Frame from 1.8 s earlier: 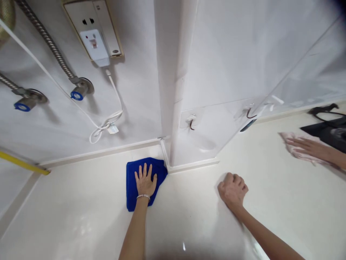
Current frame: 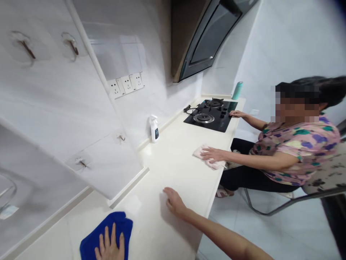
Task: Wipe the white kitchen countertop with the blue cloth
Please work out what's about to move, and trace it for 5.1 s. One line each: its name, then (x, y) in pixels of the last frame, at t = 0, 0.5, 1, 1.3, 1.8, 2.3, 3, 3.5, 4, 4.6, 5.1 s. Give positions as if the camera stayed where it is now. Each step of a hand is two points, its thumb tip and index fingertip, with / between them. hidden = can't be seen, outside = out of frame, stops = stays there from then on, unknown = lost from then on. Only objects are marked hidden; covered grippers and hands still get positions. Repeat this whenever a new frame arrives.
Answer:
blue cloth: (107, 240) (119, 230) (130, 221) (169, 218) (171, 220) (171, 219) (180, 216) (195, 181) (170, 172) (146, 222) (191, 203)
right hand: (170, 201)/(163, 190) (187, 225)/(177, 209) (186, 227)/(177, 210) (192, 215)/(184, 201) (167, 218)/(163, 202) (167, 219)/(163, 202) (178, 213)/(170, 199) (192, 180)/(189, 169) (165, 174)/(167, 164) (144, 234)/(133, 221) (193, 206)/(182, 196)

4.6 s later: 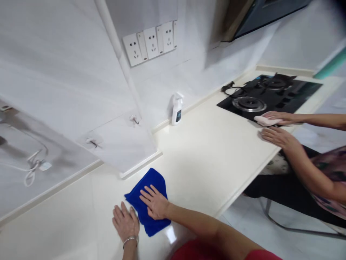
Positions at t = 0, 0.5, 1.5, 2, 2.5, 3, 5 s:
blue cloth: (150, 201) (199, 200) (190, 195) (190, 196) (194, 195) (195, 195) (167, 145)
right hand: (146, 211)/(140, 197) (201, 204)/(191, 190) (188, 197)/(184, 183) (210, 189)/(207, 184) (215, 180)/(216, 173) (184, 193)/(181, 178) (160, 145)/(157, 140)

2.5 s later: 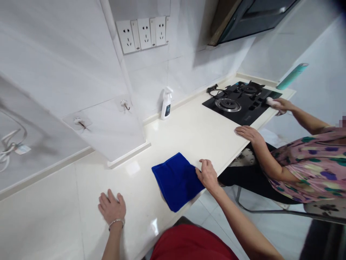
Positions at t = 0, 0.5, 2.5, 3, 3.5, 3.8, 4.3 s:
blue cloth: (177, 181) (178, 181) (155, 138) (185, 139) (203, 160) (179, 172) (135, 189)
right hand: (196, 166)/(198, 161) (169, 180)/(167, 167) (149, 138)/(146, 133) (180, 138)/(179, 132) (196, 156)/(200, 149) (171, 168)/(174, 158) (123, 192)/(124, 177)

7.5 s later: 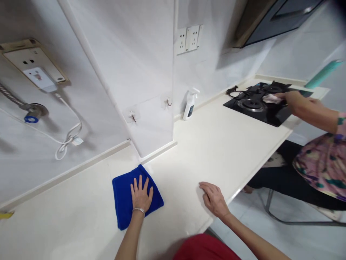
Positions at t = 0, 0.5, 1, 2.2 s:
blue cloth: (136, 196) (178, 211) (163, 235) outside
left hand: (150, 188)/(147, 178) (197, 214)/(190, 194) (183, 241)/(178, 219) outside

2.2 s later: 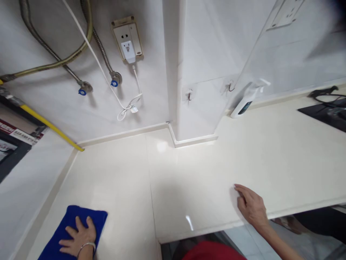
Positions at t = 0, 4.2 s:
blue cloth: (77, 234) (90, 161)
left hand: (87, 215)/(76, 219) (98, 149)/(91, 150)

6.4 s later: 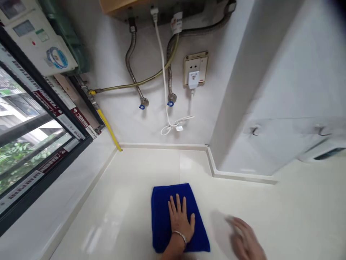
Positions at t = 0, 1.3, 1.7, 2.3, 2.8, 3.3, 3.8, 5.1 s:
blue cloth: (177, 218) (192, 186) (192, 168) (194, 160) (184, 165) (180, 192) (174, 234) (161, 177)
left hand: (194, 217)/(185, 198) (200, 185)/(201, 175) (201, 164)/(198, 157) (204, 156)/(201, 150) (191, 163)/(190, 156) unknown
right hand: (230, 233)/(223, 219) (220, 219)/(217, 203) (229, 223)/(222, 205) unknown

